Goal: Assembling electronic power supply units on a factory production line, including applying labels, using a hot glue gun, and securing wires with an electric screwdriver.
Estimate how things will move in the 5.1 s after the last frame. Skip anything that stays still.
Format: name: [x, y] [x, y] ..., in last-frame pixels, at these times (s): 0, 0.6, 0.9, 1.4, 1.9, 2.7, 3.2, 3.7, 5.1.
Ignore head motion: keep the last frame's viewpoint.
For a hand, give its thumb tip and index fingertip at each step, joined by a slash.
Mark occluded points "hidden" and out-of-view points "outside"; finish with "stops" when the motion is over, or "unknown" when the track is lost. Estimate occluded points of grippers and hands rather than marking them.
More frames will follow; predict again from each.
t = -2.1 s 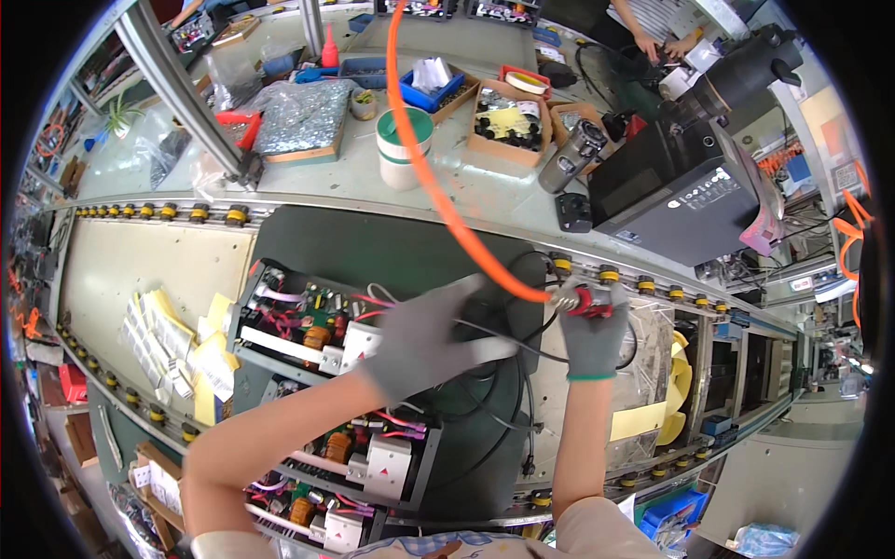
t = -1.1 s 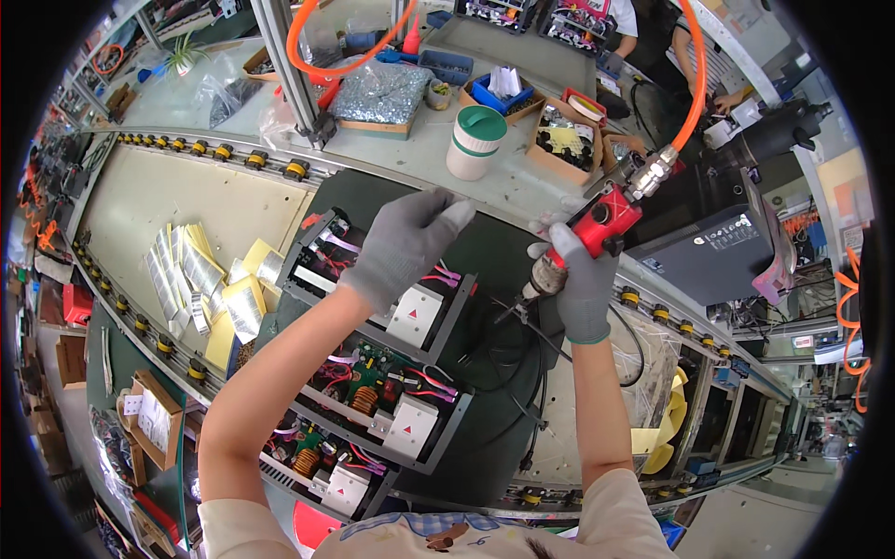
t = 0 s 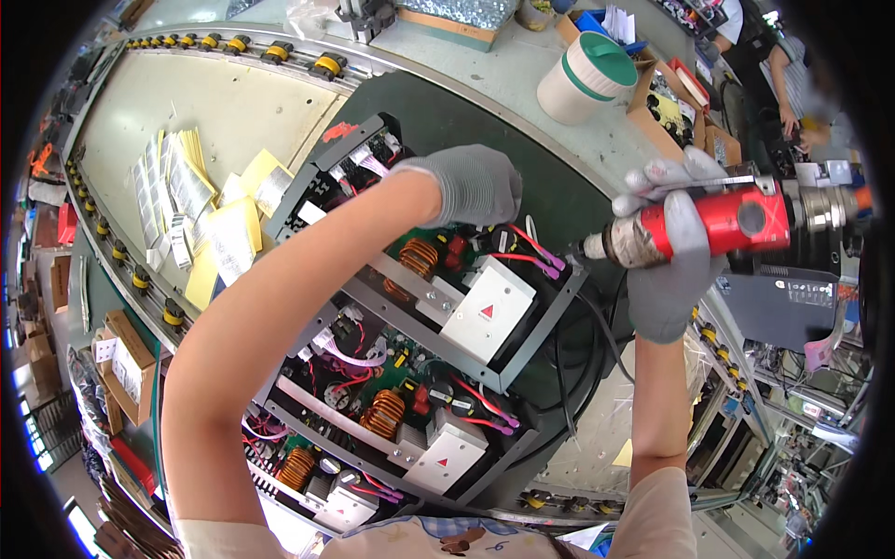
red pneumatic screwdriver with orange hose: [703, 225] [692, 269] [684, 253] [680, 253] [677, 248] [682, 252] [678, 259] [681, 249] [712, 339]
left hand: [505, 207]/[500, 211] [514, 213]/[507, 215] [513, 213]/[506, 218] [514, 215]/[506, 220] [512, 217]/[506, 222] [548, 226]/[520, 229] [562, 241]/[535, 246] [557, 234]/[528, 248] [544, 228]/[505, 211]
right hand: [677, 198]/[693, 148] [682, 244]/[707, 186] [652, 237]/[690, 173] [638, 237]/[683, 176] [633, 233]/[675, 172] [645, 240]/[685, 177] [632, 244]/[681, 182] [631, 233]/[680, 172] [691, 336]/[704, 308]

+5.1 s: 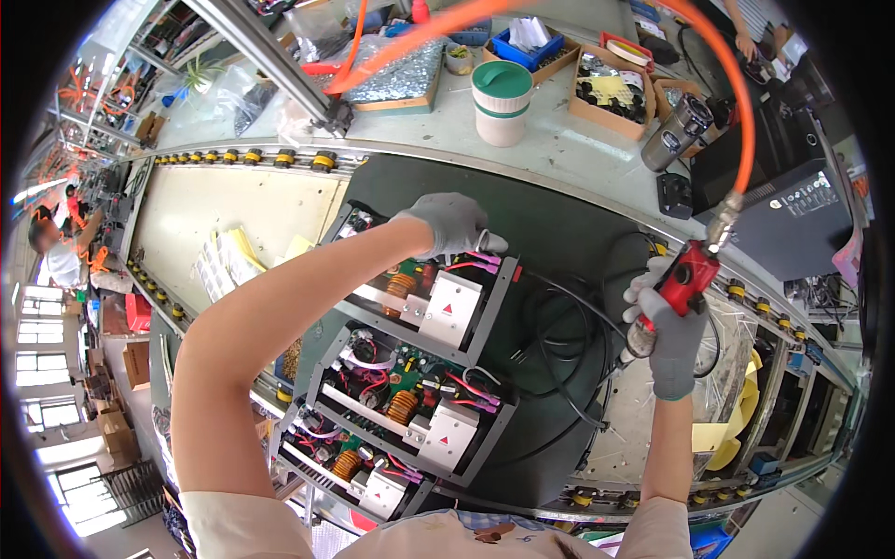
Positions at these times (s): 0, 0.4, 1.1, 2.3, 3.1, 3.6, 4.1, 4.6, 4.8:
red pneumatic screwdriver with orange hose: [678, 286] [705, 250] [568, 181] [533, 210] [538, 186] [530, 209] [531, 204] [547, 198] [622, 184]
left hand: [497, 240]/[470, 237] [449, 222]/[446, 223] [404, 272]/[403, 264] [408, 276]/[405, 267] [409, 277]/[404, 267] [407, 277]/[404, 268] [408, 274]/[402, 272] [405, 261]/[405, 259] [451, 233]/[454, 230]
right hand: [650, 291]/[660, 259] [718, 229]/[727, 177] [528, 182]/[544, 137] [492, 211]/[512, 158] [501, 193]/[512, 134] [495, 210]/[504, 148] [497, 207]/[511, 150] [513, 199]/[526, 139] [599, 169]/[612, 107]

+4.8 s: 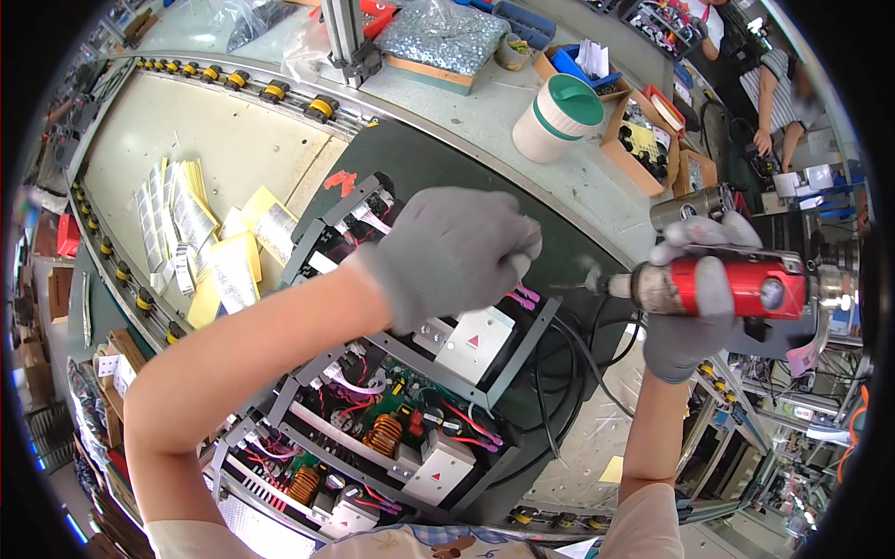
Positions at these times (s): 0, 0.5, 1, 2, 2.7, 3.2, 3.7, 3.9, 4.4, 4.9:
red pneumatic screwdriver with orange hose: [716, 286] [728, 375] [743, 432] [736, 444] [743, 470] [747, 449] [820, 320] [841, 251] [749, 303] [720, 301]
left hand: [509, 257]/[507, 253] [512, 270]/[520, 258] [494, 339]/[504, 348] [488, 359]/[477, 389] [494, 356]/[485, 383] [506, 340]/[506, 365] [794, 406]/[802, 343] [802, 358]/[827, 331] [489, 242]/[458, 227] [470, 258]/[454, 250]
right hand: [711, 271]/[727, 213] [727, 362]/[741, 319] [759, 426]/[781, 363] [744, 439]/[777, 359] [737, 466]/[788, 393] [743, 430]/[787, 370] [800, 318]/[795, 249] [764, 253]/[790, 217] [745, 258]/[771, 240] [731, 274]/[743, 244]

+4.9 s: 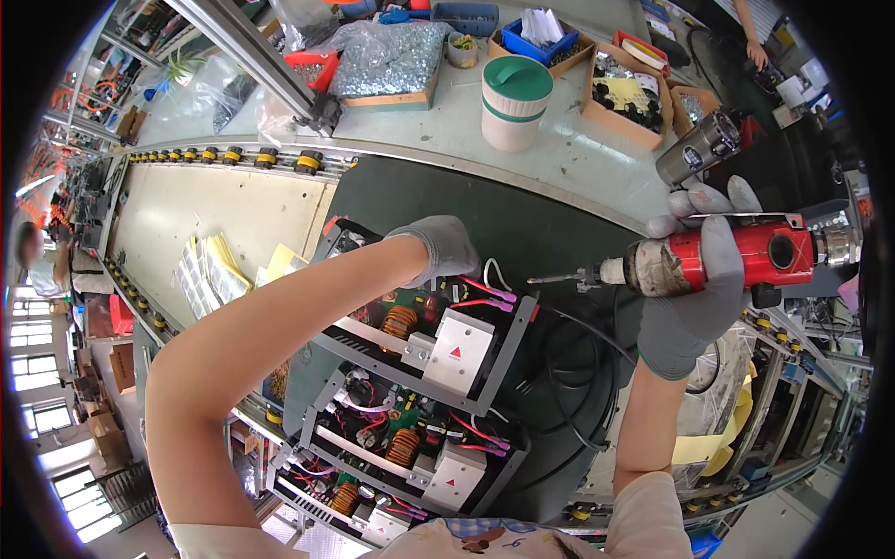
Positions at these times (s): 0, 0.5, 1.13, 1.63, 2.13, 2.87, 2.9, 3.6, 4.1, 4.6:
red pneumatic screwdriver with orange hose: [716, 259] [664, 218] [619, 203] [628, 208] [623, 202] [595, 219] [593, 215] [575, 204] [588, 192] [574, 201]
left hand: [465, 268]/[452, 262] [468, 259]/[461, 258] [475, 262]/[471, 257] [480, 254]/[467, 253] [483, 253]/[472, 248] [477, 251]/[483, 244] [475, 252]/[483, 244] [482, 257]/[483, 246] [476, 255]/[483, 250] [473, 254]/[480, 250]
right hand: [718, 222]/[732, 176] [650, 194]/[646, 155] [604, 181]/[590, 143] [605, 192]/[595, 152] [600, 188]/[590, 146] [568, 195]/[551, 156] [565, 193]/[555, 149] [553, 172]/[563, 131] [563, 188]/[543, 158] [536, 186]/[533, 157]

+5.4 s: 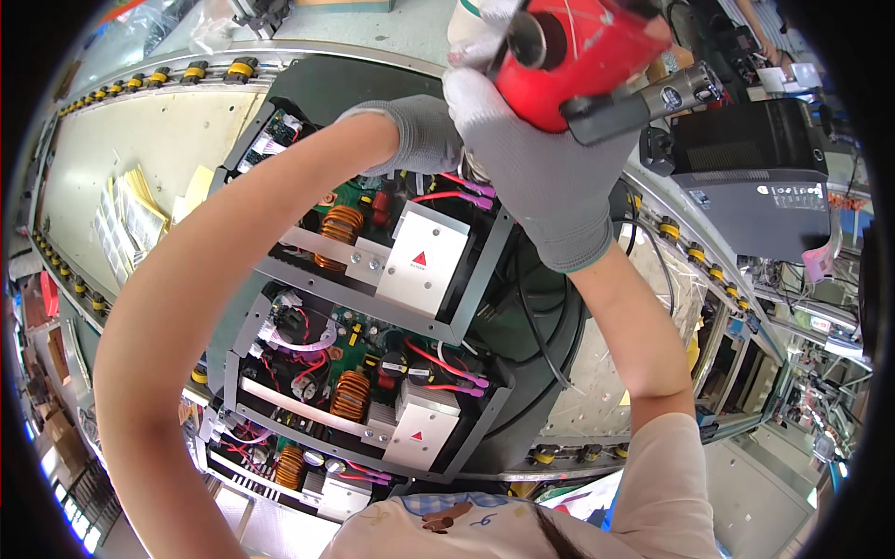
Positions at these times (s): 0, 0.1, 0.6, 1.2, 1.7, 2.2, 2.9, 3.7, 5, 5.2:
red pneumatic screwdriver with orange hose: [566, 63] [579, 68] [585, 94] [576, 88] [617, 50] [549, 38] [595, 23] hidden hidden hidden
left hand: [444, 157]/[436, 154] [447, 158]/[436, 155] [448, 156]/[442, 162] [444, 161]/[432, 162] [409, 126]/[385, 130] [274, 253]/[274, 250] [289, 270]/[290, 258] [445, 288]/[494, 298] [492, 431]/[507, 452] [488, 422]/[502, 442]
right hand: [458, 80]/[490, 40] [464, 86]/[500, 36] [492, 91]/[530, 39] [482, 95]/[518, 36] [518, 38]/[546, 10] [477, 57]/[493, 12] [511, 25]/outside unknown

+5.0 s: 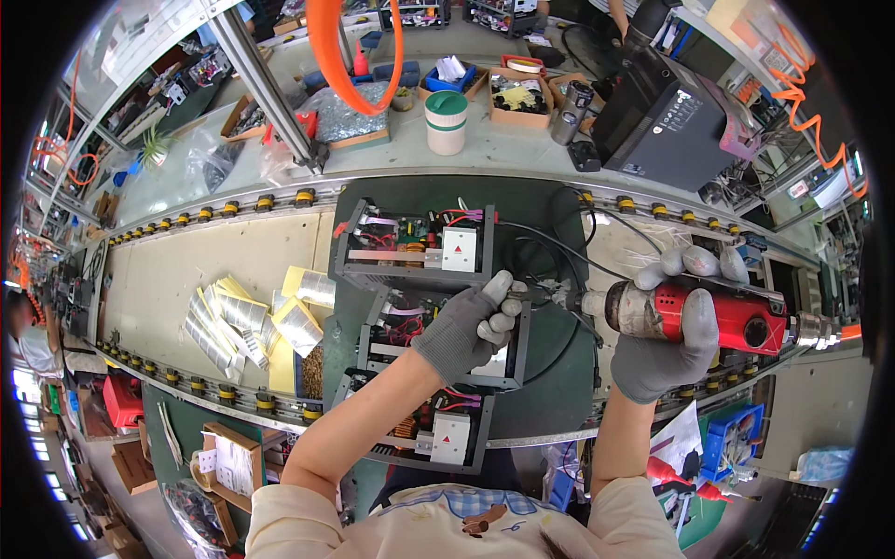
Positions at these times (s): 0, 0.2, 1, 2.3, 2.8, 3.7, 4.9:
red pneumatic screwdriver with orange hose: [696, 317] [694, 318] [663, 348] hidden [719, 357] [675, 310] [652, 289]
left hand: [500, 271]/[517, 290] [500, 272]/[515, 289] [442, 276]/[439, 254] [439, 468]/[436, 472] [408, 454]/[404, 456] [446, 281]/[425, 283] [466, 291]/[457, 288]
right hand: [704, 304]/[733, 246] [702, 307]/[732, 247] [671, 327]/[686, 301] [688, 241]/[670, 243] [737, 343]/[731, 308] [691, 303]/[699, 269] [676, 296]/[674, 266]

